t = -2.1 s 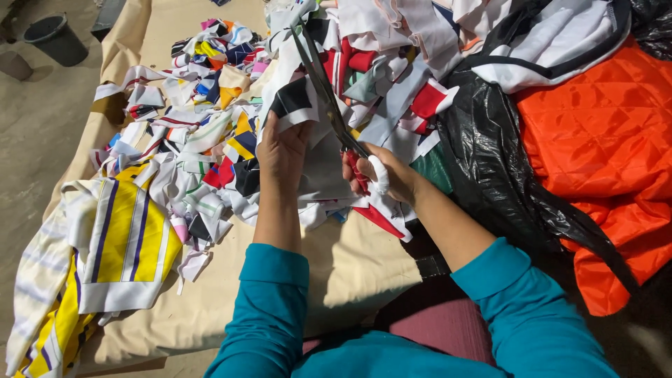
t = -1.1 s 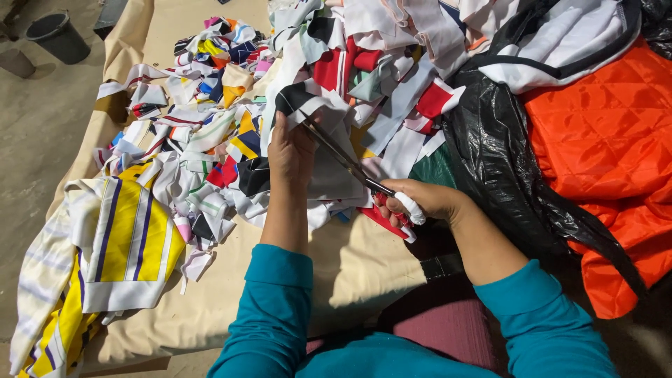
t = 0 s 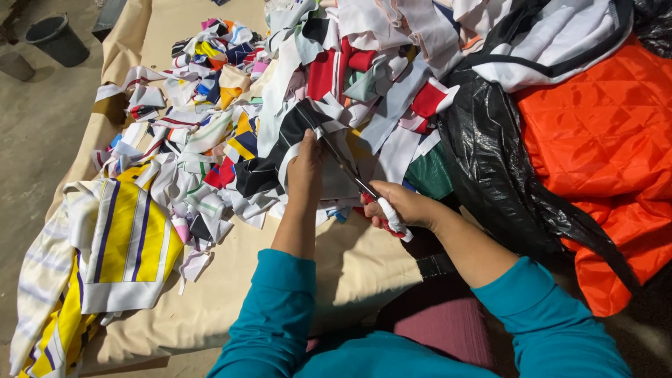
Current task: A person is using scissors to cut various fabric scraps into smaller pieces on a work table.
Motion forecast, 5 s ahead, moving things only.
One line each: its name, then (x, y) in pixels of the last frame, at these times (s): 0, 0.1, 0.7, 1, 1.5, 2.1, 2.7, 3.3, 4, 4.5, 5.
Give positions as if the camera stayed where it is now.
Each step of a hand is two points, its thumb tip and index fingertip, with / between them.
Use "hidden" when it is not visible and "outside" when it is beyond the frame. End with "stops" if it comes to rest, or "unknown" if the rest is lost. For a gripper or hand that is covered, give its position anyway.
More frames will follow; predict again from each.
large scissors with red and white wrapped handles: (350, 172) (347, 172) (332, 162) (336, 168) (350, 178) stops
black pinstriped fabric scrap with white edge: (294, 131) (292, 131) (284, 125) (286, 127) (291, 140) (289, 143) (290, 142) (292, 143) (293, 143) (286, 143) (286, 142)
left hand: (311, 130)/(319, 139) (302, 127)/(312, 137) (290, 127)/(302, 130) (293, 131)/(298, 130) (315, 130)/(331, 138) (312, 133)/(332, 143) (311, 136)/(332, 137) (317, 142)/(328, 141) (319, 143)/(329, 139) (296, 139)/(310, 146) (303, 145)/(314, 154)
right hand: (360, 209)/(362, 209) (358, 204)/(360, 207) (349, 200)/(352, 196) (347, 205)/(352, 203) (362, 216)/(364, 224) (359, 219)/(364, 219) stops

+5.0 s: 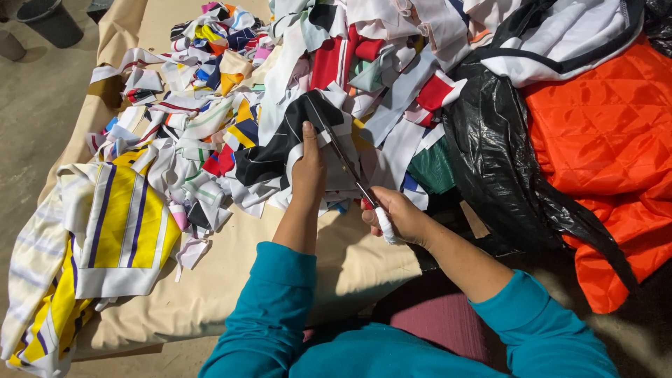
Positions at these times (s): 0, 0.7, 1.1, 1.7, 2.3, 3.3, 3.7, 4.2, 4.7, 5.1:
large scissors with red and white wrapped handles: (349, 166) (348, 165) (348, 166) (350, 165) (351, 164) (350, 167) (330, 148) (323, 166) (333, 170) (333, 161)
black pinstriped fabric scrap with white edge: (288, 131) (289, 131) (290, 128) (290, 130) (290, 130) (289, 131) (276, 117) (280, 118) (282, 128) (280, 126)
left hand: (305, 134)/(315, 144) (315, 156)/(322, 134) (293, 132)/(308, 132) (311, 128)/(319, 130) (309, 132)/(321, 124) (302, 127)/(317, 135) (283, 122)/(301, 130) (267, 122)/(291, 137) (285, 121)/(312, 136) (287, 124)/(328, 144)
right hand: (357, 213)/(362, 210) (357, 213)/(363, 210) (356, 215)/(362, 210) (356, 211)/(360, 209) (358, 207)/(362, 208) (359, 211)/(365, 214) (356, 191)/(359, 185) (342, 204)/(347, 204) (345, 201)/(346, 210) (346, 198)/(349, 206)

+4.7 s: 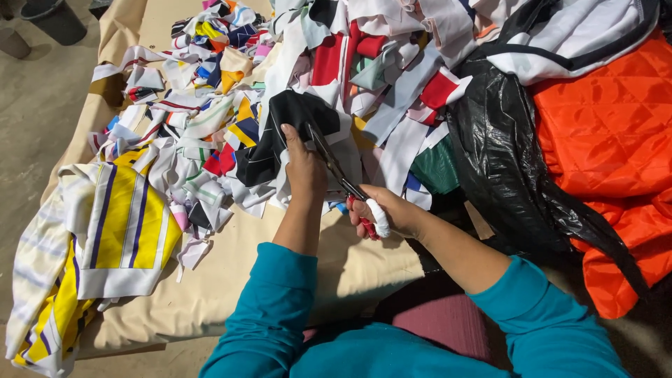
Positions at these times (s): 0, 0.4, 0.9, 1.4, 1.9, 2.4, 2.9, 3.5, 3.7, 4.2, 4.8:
left hand: (285, 119)/(313, 134) (287, 123)/(329, 142) (285, 129)/(329, 148) (283, 119)/(295, 115) (293, 139)/(309, 136) (297, 132)/(319, 135) (298, 130)/(320, 136) (284, 116)/(296, 117) (290, 111)/(314, 128) (292, 123)/(317, 125) (291, 122)/(312, 117)

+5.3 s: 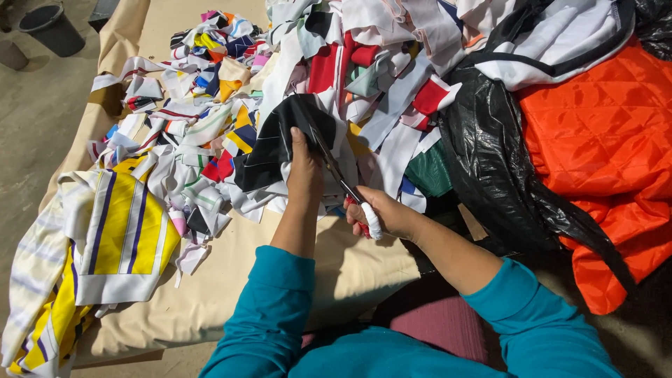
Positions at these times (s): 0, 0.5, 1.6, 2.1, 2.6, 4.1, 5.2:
left hand: (294, 131)/(307, 124) (298, 134)/(313, 123) (265, 127)/(280, 113) (291, 127)/(307, 112) (294, 125)/(307, 113) (285, 126)/(302, 107) (300, 128)/(313, 112)

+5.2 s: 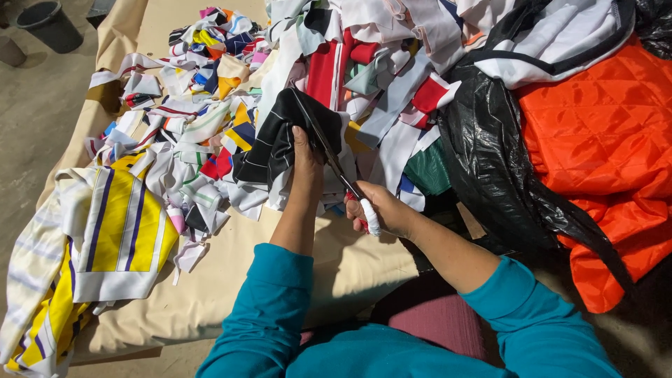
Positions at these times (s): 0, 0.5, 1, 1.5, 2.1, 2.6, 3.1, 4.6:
left hand: (299, 125)/(313, 109) (301, 118)/(313, 105) (265, 121)/(284, 106) (291, 127)/(298, 109) (293, 127)/(303, 108) (293, 124)/(300, 109) (284, 123)/(293, 107) (282, 119)/(294, 101)

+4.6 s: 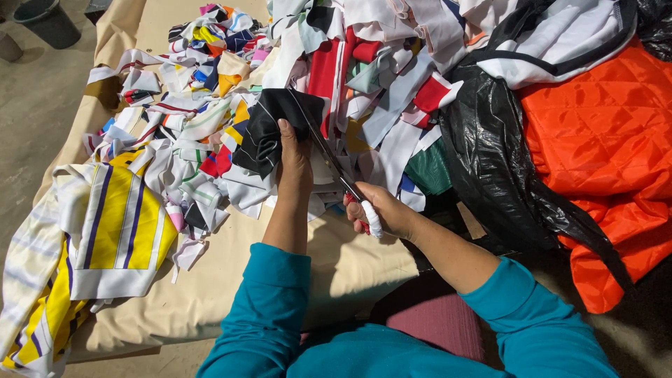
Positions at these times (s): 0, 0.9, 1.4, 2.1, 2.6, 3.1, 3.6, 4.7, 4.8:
black pinstriped fabric scrap with white edge: (273, 123) (270, 122) (257, 125) (271, 124) (271, 121) (256, 125) (270, 128) stops
left hand: (283, 118)/(295, 100) (251, 118)/(263, 101) (275, 114)/(291, 100) (285, 121)/(299, 106) (258, 114)/(280, 103) (262, 118)/(279, 102) (288, 118)/(304, 100) (278, 119)/(290, 106) (286, 122)/(298, 109)

